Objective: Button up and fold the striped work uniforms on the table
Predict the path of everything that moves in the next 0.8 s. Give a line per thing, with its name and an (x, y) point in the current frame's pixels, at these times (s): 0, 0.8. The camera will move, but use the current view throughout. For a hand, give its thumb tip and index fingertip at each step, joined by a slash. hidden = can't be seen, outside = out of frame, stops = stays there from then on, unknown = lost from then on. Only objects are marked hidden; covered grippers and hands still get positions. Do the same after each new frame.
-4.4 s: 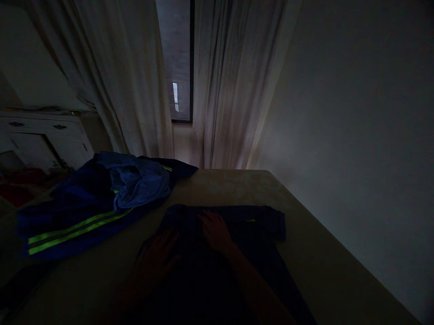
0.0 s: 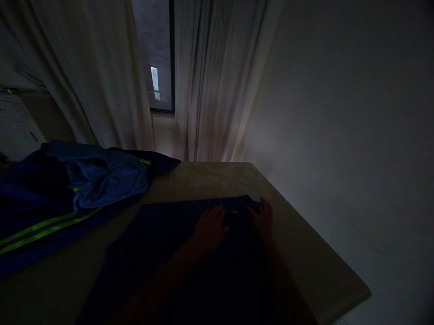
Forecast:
left hand: (227, 224)/(226, 210) (244, 223)/(241, 208)

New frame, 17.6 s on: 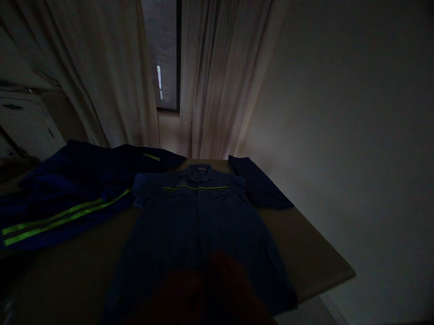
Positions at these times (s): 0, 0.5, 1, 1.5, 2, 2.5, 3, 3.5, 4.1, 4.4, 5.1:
light blue short-sleeved work shirt: (198, 231) (200, 226) (200, 227) (200, 226) (199, 227) (202, 228) (201, 223) stops
left hand: (203, 286)/(201, 294) (204, 247)/(206, 248) (208, 251)/(210, 247) (210, 249)/(212, 253) (196, 237)/(198, 228) (206, 210)/(204, 205) (202, 211)/(202, 218) (203, 211)/(203, 205) (201, 217)/(200, 205) (195, 224)/(200, 213) (197, 199)/(199, 200)
right hand: (210, 271)/(207, 267) (210, 261)/(208, 263) (208, 260)/(207, 264) (209, 257)/(210, 263) (209, 232)/(207, 229) (208, 225)/(205, 224) (204, 233)/(203, 231) (205, 225)/(202, 226) (209, 218)/(205, 209) (204, 209)/(201, 208) (202, 206)/(200, 207)

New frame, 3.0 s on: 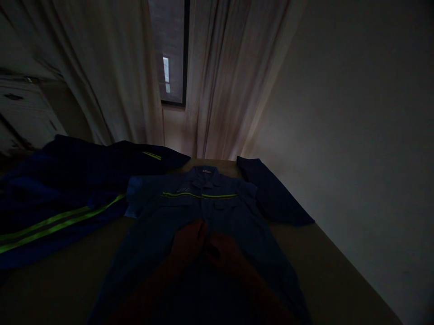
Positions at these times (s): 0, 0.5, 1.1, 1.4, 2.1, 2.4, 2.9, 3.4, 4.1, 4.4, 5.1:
left hand: (205, 225)/(204, 232) (206, 225)/(205, 217) (203, 232)/(203, 217) (196, 240)/(202, 225) (199, 209)/(201, 209) (200, 209)/(202, 210) (203, 210)/(204, 210) (204, 210)/(206, 209) (200, 222)/(207, 215) (201, 221)/(204, 221) (201, 220)/(204, 219)
right hand: (205, 254)/(204, 250) (207, 242)/(203, 243) (213, 235)/(207, 222) (207, 222)/(203, 220) (205, 218)/(202, 219) (205, 218)/(202, 219) (207, 217)/(204, 218) (210, 216)/(208, 217) (203, 219)/(206, 218) stops

